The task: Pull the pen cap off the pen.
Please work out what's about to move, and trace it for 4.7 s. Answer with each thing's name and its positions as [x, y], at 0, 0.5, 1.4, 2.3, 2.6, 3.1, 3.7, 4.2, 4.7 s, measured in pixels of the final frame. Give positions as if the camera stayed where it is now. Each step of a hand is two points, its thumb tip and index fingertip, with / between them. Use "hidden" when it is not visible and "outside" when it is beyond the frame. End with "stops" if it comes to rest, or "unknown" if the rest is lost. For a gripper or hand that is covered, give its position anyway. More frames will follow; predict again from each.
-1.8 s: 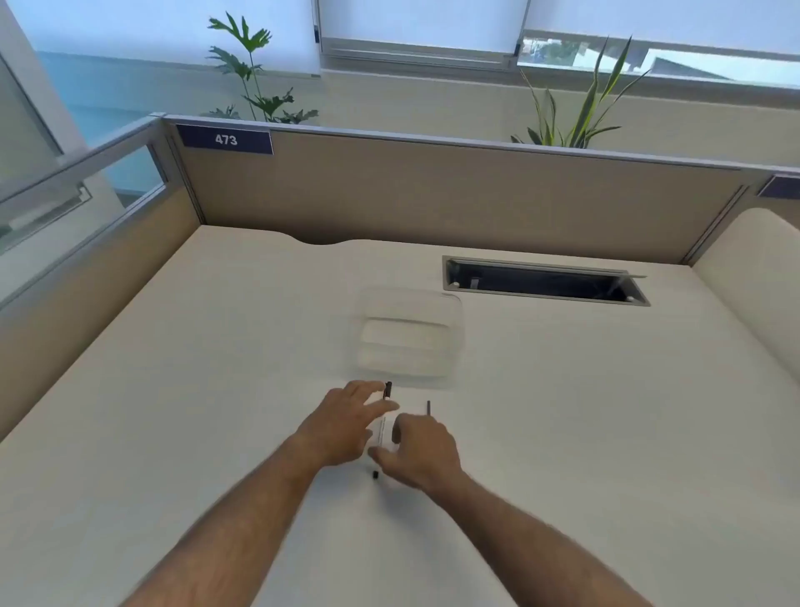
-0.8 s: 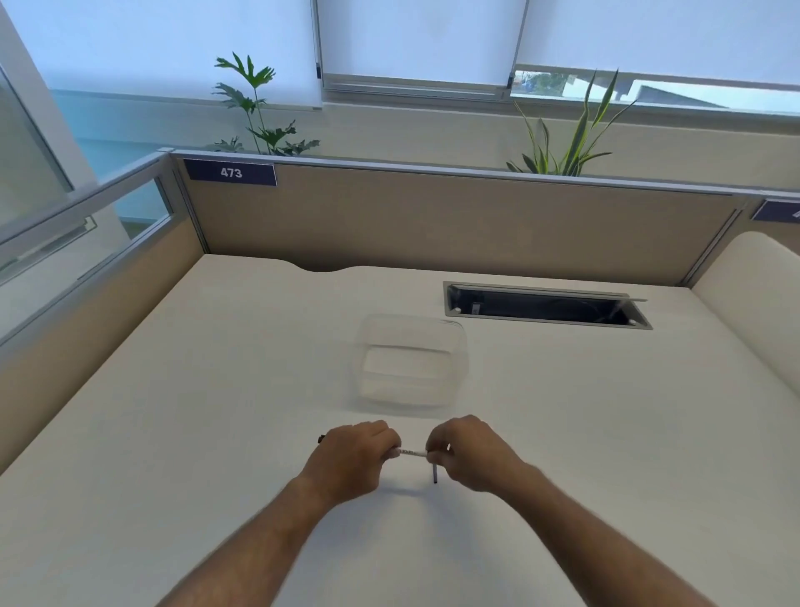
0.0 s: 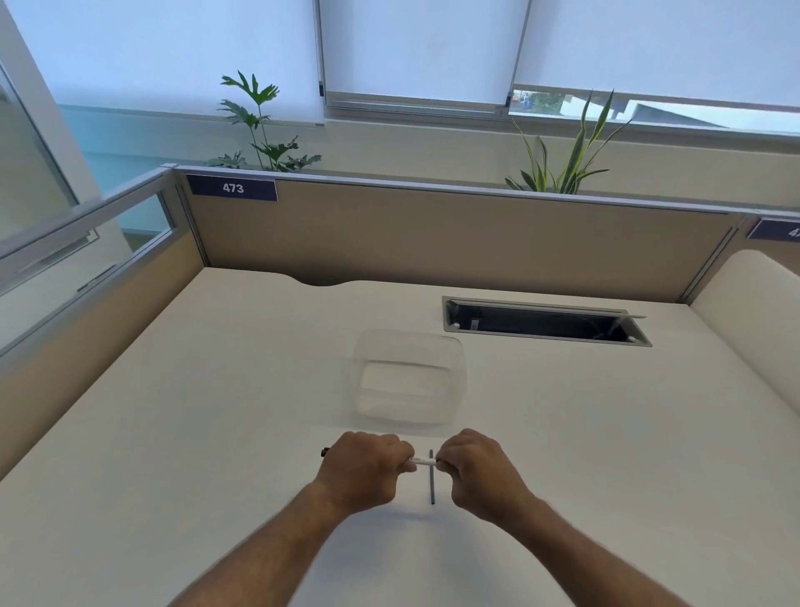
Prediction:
white pen with black cap: [408, 461] [419, 464] [417, 451] [427, 451] [421, 455] [430, 448] [403, 449] [391, 443] [389, 436]
left hand: [405, 460]/[398, 460] [412, 468]/[401, 470] [430, 464]/[422, 443] [422, 447]/[414, 457] [432, 462]/[417, 454] [431, 449]/[410, 453] [412, 452]/[438, 447] [437, 447]/[428, 445] [430, 436]/[436, 439]
right hand: [449, 463]/[446, 474] [441, 468]/[449, 475] [452, 448]/[452, 457] [443, 459]/[437, 448] [453, 453]/[458, 465] [444, 478]/[438, 432] [455, 447]/[459, 451] stops

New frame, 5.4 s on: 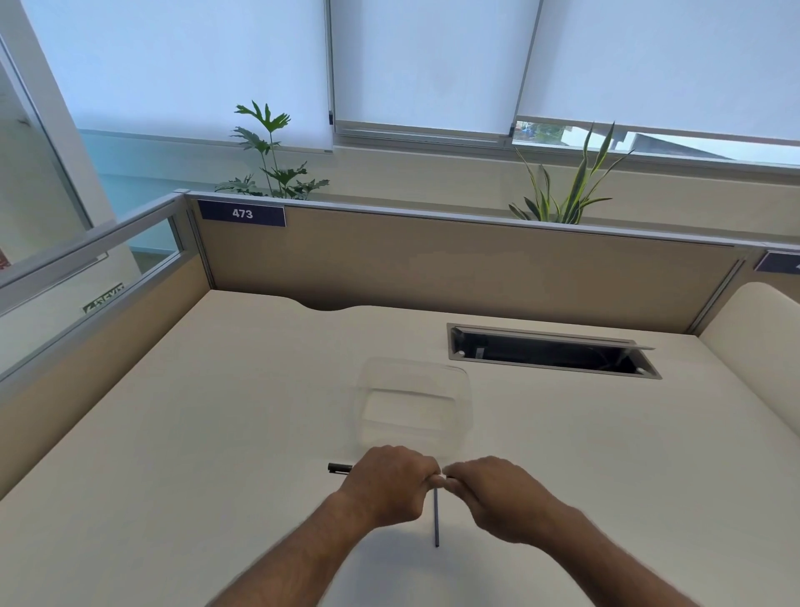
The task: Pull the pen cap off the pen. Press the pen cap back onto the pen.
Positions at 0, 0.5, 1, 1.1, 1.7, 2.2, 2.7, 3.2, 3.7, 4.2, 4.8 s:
white pen with black cap: [388, 473] [385, 474] [413, 446] [408, 439] [390, 456] [413, 460] [438, 450] [425, 456] [421, 457] [416, 461] [414, 460]
short black pen end plug: hidden [460, 480] [482, 474] [483, 485] [480, 509] [478, 510] [475, 512] hidden hidden hidden hidden
left hand: [437, 471]/[429, 474] [432, 471]/[424, 475] [413, 449]/[408, 450] [410, 445]/[404, 448] [401, 441]/[396, 444] [404, 436]/[405, 435] [408, 468]/[406, 459] [374, 490]/[364, 450] stops
right hand: [444, 478]/[452, 485] [468, 480]/[463, 476] [483, 491]/[480, 495] [482, 501]/[485, 512] [478, 522]/[494, 528] [441, 478]/[445, 493] [462, 439]/[476, 425] [426, 448]/[434, 417] [416, 449]/[427, 420] [411, 455]/[422, 431] [421, 457]/[420, 428]

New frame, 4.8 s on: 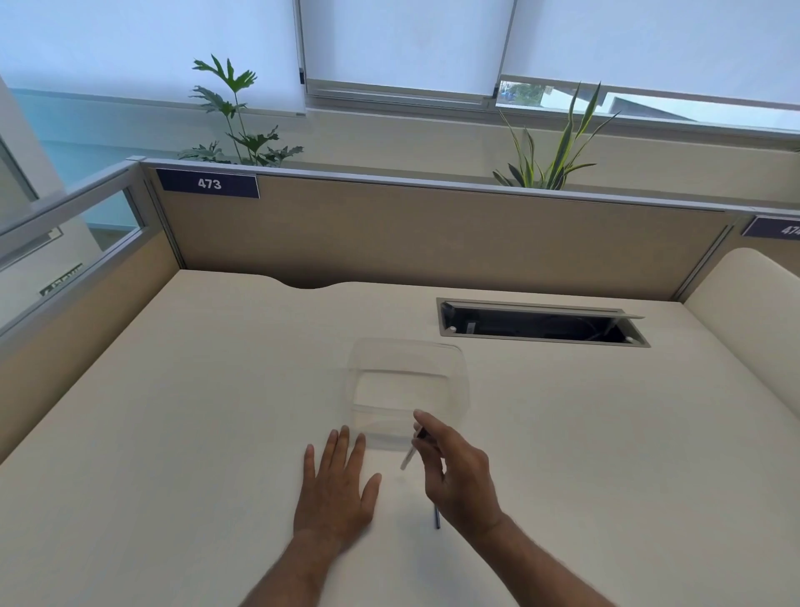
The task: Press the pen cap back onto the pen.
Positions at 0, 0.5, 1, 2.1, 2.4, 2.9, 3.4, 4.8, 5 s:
white pen with black cap: [414, 447] [415, 457] [422, 450] [418, 438] [416, 453] [420, 452] [419, 443] [421, 447] [433, 435]
left hand: [374, 474]/[357, 433] [374, 475]/[358, 434] [374, 475]/[358, 434] [375, 475]/[358, 433] [375, 475]/[358, 434] [374, 478]/[358, 438] [374, 476]/[359, 436] [409, 483]/[406, 477] [405, 485]/[402, 478]
right hand: [420, 443]/[420, 413] [421, 450]/[419, 424] [423, 443]/[427, 415] [427, 431]/[429, 407] [419, 444]/[420, 421] [425, 447]/[427, 422] [422, 439]/[425, 417] [428, 440]/[430, 413] [446, 424]/[452, 400]

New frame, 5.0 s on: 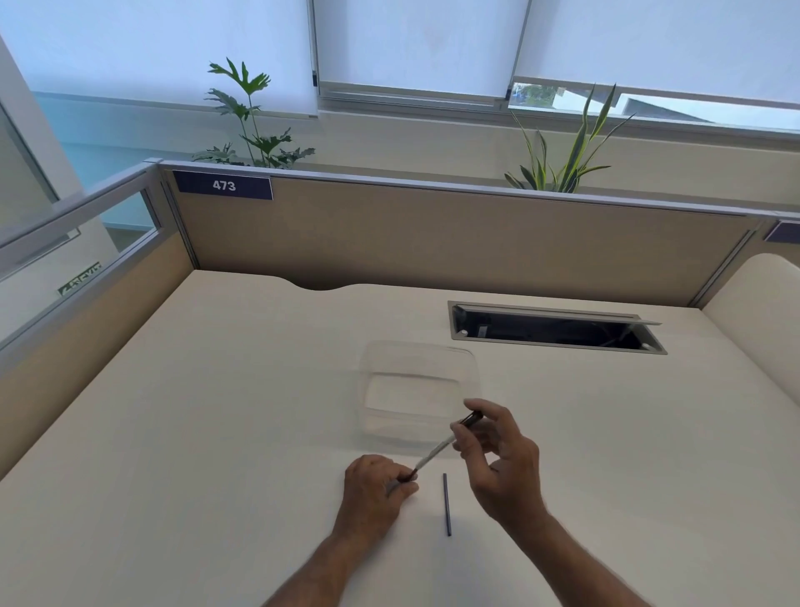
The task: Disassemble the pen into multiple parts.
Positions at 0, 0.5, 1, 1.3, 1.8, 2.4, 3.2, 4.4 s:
white pen with black cap: [446, 442] [469, 422] [441, 446] [448, 451] [393, 432] [380, 440] [391, 447] [418, 431]
blue ink cartridge: [446, 504] [446, 504] [446, 504] [446, 504] [446, 504] [446, 504] [446, 503] [461, 394]
black ink cartridge: [406, 479] [421, 444] [438, 434] [456, 430] [437, 386] [441, 434] stops
left hand: [416, 491]/[413, 483] [431, 451]/[436, 446] [441, 438]/[450, 434] [446, 440]/[459, 428] [394, 421]/[383, 408] [385, 414]/[384, 411] [399, 425]/[401, 421] [420, 433]/[428, 419]
right hand: [459, 430]/[465, 406] [491, 441]/[509, 442] [456, 449]/[464, 438] [437, 433]/[437, 426] [433, 390]/[431, 374] [443, 386]/[442, 377] [447, 511]/[458, 508] [457, 394]/[458, 386]

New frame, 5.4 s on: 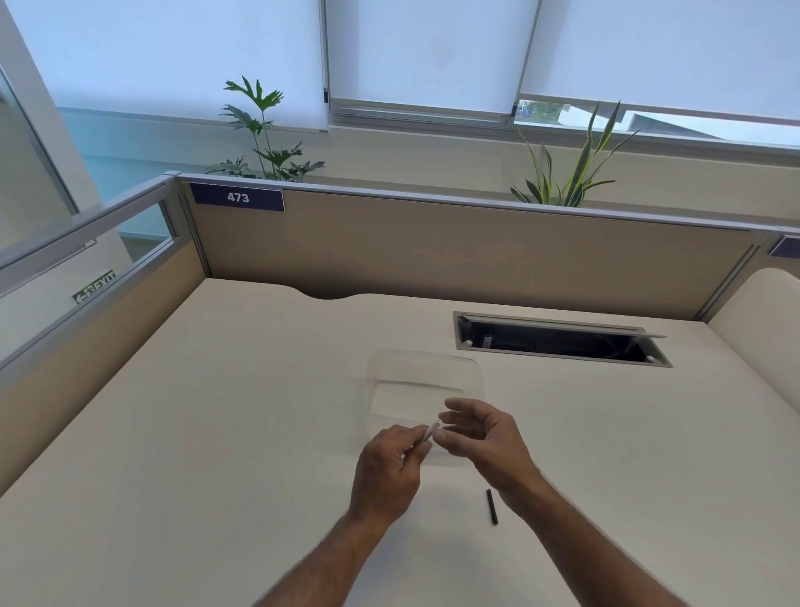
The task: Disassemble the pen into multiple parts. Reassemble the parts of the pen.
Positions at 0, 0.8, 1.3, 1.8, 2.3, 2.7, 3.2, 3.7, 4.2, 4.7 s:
white pen with black cap: [421, 439] [423, 446] [418, 456] [412, 463] [411, 471] [422, 474] [428, 481] [423, 471] [422, 463] [434, 475]
short black pen end plug: [491, 507] [488, 504] [482, 465] [474, 455] [477, 462] hidden hidden hidden hidden hidden
left hand: [428, 439]/[435, 421] [426, 450]/[437, 441] [425, 452]/[437, 442] [431, 457]/[444, 447] [436, 466]/[448, 456] [440, 473]/[451, 461] [433, 477]/[452, 484] [442, 471]/[458, 469] [442, 466]/[456, 452] [440, 468]/[449, 481]
right hand: [435, 437]/[443, 407] [488, 525]/[504, 527] [488, 477]/[486, 469] [478, 464]/[476, 455] [474, 472]/[473, 461] [464, 477]/[466, 468] [471, 478]/[462, 477] [468, 461]/[470, 482] [471, 444]/[468, 483] [472, 464]/[464, 483]

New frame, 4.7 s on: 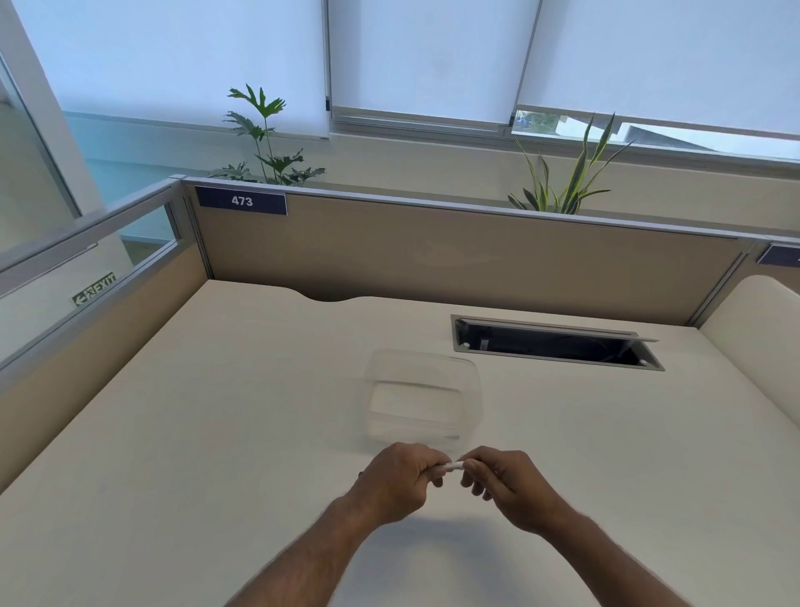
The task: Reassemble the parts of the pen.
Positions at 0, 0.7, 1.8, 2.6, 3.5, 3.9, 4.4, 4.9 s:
white pen with black cap: [431, 469] [421, 455] [445, 463] [446, 470] [444, 468] [444, 464] [446, 455] [447, 462]
left hand: [437, 463]/[446, 476] [443, 457]/[453, 445] [449, 457]/[454, 461] [447, 457]/[448, 481] [454, 454]/[452, 466] [457, 454]/[452, 464] [457, 443]/[454, 459] [463, 458]/[455, 463]
right hand: [469, 460]/[461, 477] [462, 437]/[469, 486] [471, 437]/[491, 478] [473, 448]/[487, 476] [481, 447]/[485, 474] [476, 438]/[497, 478] [479, 437]/[488, 465] [480, 438]/[503, 473]

